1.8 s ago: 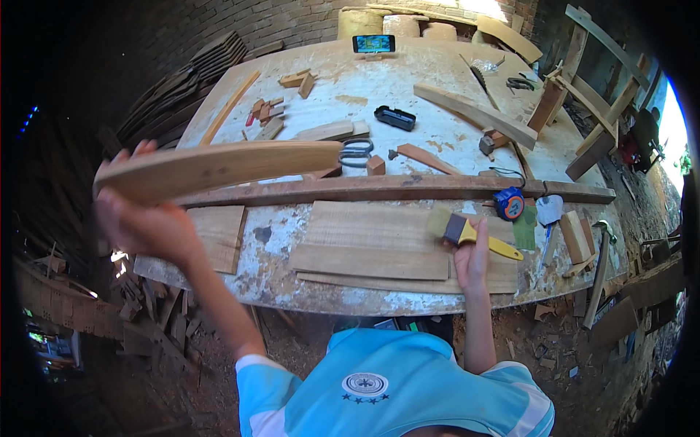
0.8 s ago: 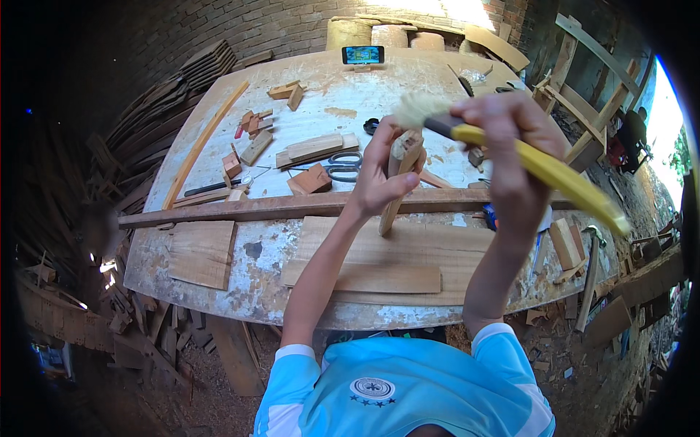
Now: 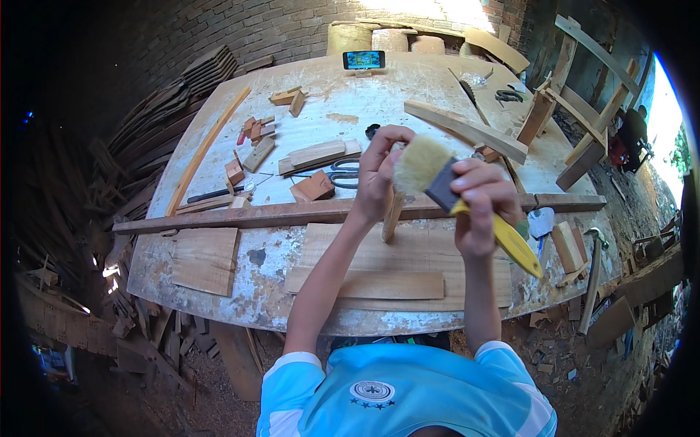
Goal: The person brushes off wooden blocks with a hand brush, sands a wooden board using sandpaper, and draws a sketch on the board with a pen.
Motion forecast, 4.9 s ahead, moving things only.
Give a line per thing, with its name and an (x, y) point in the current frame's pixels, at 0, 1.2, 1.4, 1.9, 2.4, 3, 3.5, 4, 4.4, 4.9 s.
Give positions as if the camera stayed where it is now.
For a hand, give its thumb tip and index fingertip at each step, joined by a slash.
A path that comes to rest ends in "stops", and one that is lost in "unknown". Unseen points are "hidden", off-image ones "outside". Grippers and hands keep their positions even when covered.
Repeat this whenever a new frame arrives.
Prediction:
long wooden block: (393, 205) (360, 192) (386, 216) (381, 209) (391, 211) (381, 190) (380, 237) (369, 282) stops
yellow-handled brush: (465, 205) (427, 240) (427, 216) (441, 211) (466, 228) (423, 234) (454, 231) (450, 229) (445, 233) (442, 235)
left hand: (392, 153)/(408, 136) (314, 132)/(339, 128) (348, 128)/(368, 131) (364, 140)/(391, 124) (380, 144)/(425, 135) (371, 183)/(402, 170) (378, 255)/(359, 235) (397, 297)/(391, 261) (361, 282)/(349, 245) (189, 273)/(175, 286)
right hand: (460, 197)/(456, 200) (401, 234)/(407, 237) (397, 200)/(408, 201) (413, 190)/(422, 195) (436, 200)/(445, 205) (408, 232)/(414, 232) (430, 224)/(436, 223) (430, 224)/(438, 223) (430, 231)/(434, 223) (425, 233)/(431, 223)

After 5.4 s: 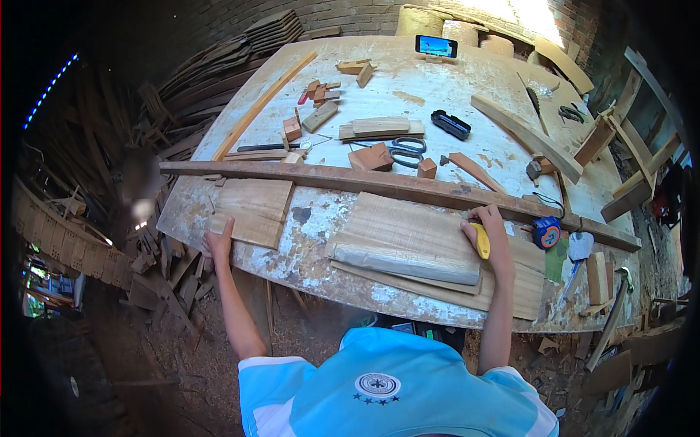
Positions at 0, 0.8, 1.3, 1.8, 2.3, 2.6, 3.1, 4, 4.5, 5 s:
long wooden block: (405, 263) (405, 263) (405, 263) (405, 263) (405, 263) (408, 267) (360, 263) (268, 227) stops
yellow-handled brush: (478, 235) (487, 220) (467, 224) (464, 203) (496, 146) (436, 126) (496, 217) (498, 329) (493, 329) (516, 202)
wooden board with sketch: (252, 212) (333, 161) (423, 174) (420, 181) (428, 182) (424, 182) (449, 211) (463, 268) (449, 269) (431, 257)
thin narrow wooden plank: (405, 276) (405, 276) (405, 276) (405, 276) (405, 276) (409, 280) (357, 276) (249, 248) stops
left hand: (232, 222)/(212, 228) (291, 139)/(276, 126) (383, 138)/(380, 137) (356, 145)/(380, 143) (360, 183)/(352, 159) (416, 283)/(411, 252) (360, 278)/(353, 246) (394, 267)/(411, 222) (460, 266)/(473, 231) (441, 242)/(439, 215)
right hand: (464, 227)/(473, 217) (470, 220)/(477, 212) (463, 217)/(450, 204) (443, 194)/(429, 174) (456, 154)/(451, 130) (433, 151)/(439, 129) (478, 222)/(485, 198) (504, 310)/(489, 298) (495, 305)/(474, 302) (509, 212)/(523, 188)

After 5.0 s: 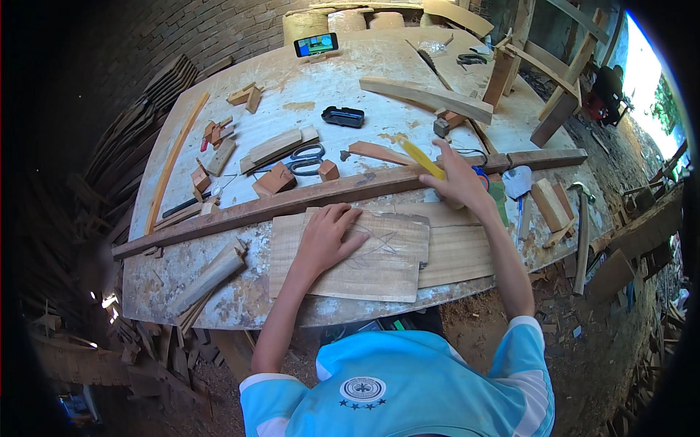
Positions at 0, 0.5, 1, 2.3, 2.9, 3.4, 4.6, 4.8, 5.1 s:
yellow-handled brush: (430, 169) (446, 184) stops
wooden board with sketch: (361, 255) (366, 260) (363, 259) (356, 248) (358, 245) (357, 239) (352, 239) (353, 235) (353, 243)
green-backed sandpaper: (499, 202) (496, 209) (510, 206) (379, 226) (385, 261) (384, 249) (376, 234) (381, 225) (390, 212)
left hand: (365, 237)/(355, 212) (349, 307)/(345, 256) (355, 302)/(344, 254) (355, 291)/(325, 235) (359, 287)/(328, 243) (357, 284)/(327, 241) (338, 233)/(322, 211) (334, 222)/(322, 204) (317, 206)/(315, 204)
right hand: (426, 181)/(434, 153) (501, 209)/(514, 192) (511, 201)/(524, 186) (378, 248)/(364, 220) (379, 280)/(374, 242) (379, 267)/(372, 233) (372, 244)/(363, 217) (369, 248)/(361, 221) (368, 253)/(361, 219)

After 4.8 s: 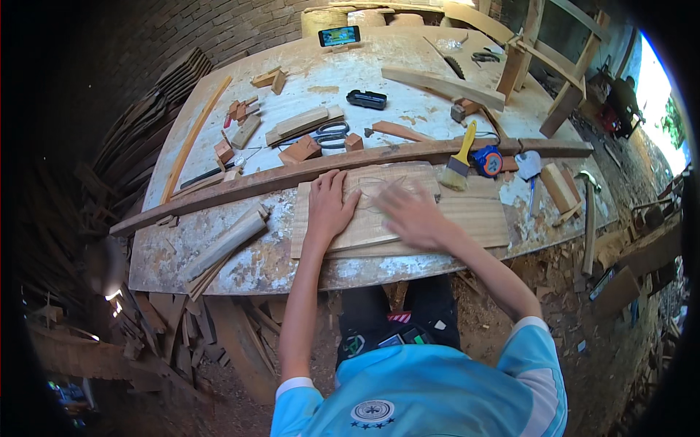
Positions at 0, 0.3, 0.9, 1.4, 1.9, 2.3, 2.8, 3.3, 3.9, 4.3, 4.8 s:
green-backed sandpaper: (403, 192) (412, 180) (426, 157) (392, 202) (392, 209) (393, 190) (352, 183) (356, 200) (356, 242) (340, 201) (342, 203)
left hand: (357, 190)/(346, 173) (341, 175)/(338, 173) (335, 170)/(334, 169) (332, 171)/(332, 169) (337, 172)/(338, 170) (329, 203)/(344, 169) (358, 195)/(349, 169) (380, 209)/(366, 174) (376, 248)/(373, 217) (358, 214)/(358, 185) (365, 217)/(363, 186)
right hand: (391, 215)/(382, 190) (389, 219)/(383, 187) (419, 177)/(417, 157) (407, 222)/(390, 204) (403, 246)/(383, 212) (409, 195)/(403, 183) (384, 179)/(388, 164) stops

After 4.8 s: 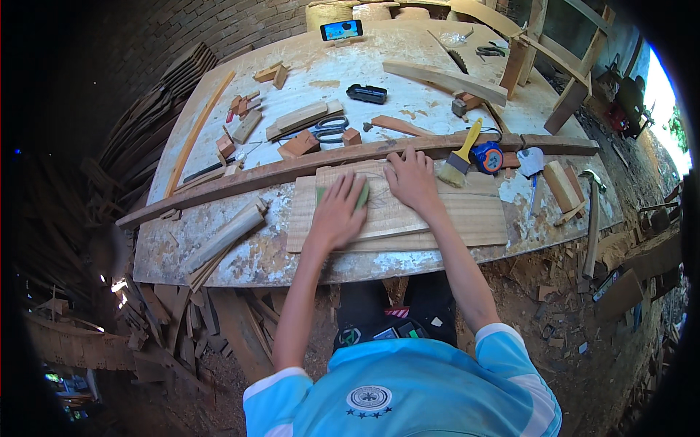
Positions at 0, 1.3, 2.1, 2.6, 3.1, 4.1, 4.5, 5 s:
wooden board with sketch: (377, 201) (379, 205) (381, 201) (381, 201) (379, 202) (384, 214) (381, 216) (374, 214)
green-backed sandpaper: (342, 196) (336, 241) (319, 226) (313, 256) (351, 241) (431, 210) (438, 209) (439, 234)
left hand: (365, 211)/(363, 179) (355, 253)/(358, 221) (362, 207)/(358, 182) (342, 217)/(327, 196) (324, 234)/(320, 228) (368, 183)/(357, 169) (362, 185)/(353, 178) (353, 180)/(348, 176)
right hand: (390, 169)/(395, 159) (397, 169)/(400, 161) (400, 169)/(400, 161) (401, 168)/(400, 162) (401, 163)/(400, 158) (451, 219)/(425, 195) (430, 238)/(417, 215) (453, 250)/(442, 230)

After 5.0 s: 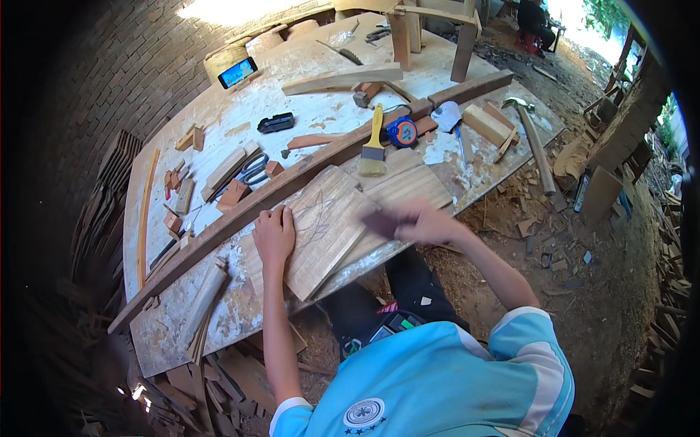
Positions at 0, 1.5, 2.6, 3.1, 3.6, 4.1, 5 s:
green-backed sandpaper: (382, 223) (431, 148) stops
blue and white pen: (460, 144) (441, 86) (331, 211) (332, 218) (331, 221) (328, 220) (325, 217)
left hand: (287, 209)/(283, 207) (280, 195)/(279, 193) (293, 204)/(289, 204) stops
right hand: (400, 232)/(382, 218) (432, 68)/(434, 97) (308, 213)/(317, 214) (308, 214)/(323, 219) stops

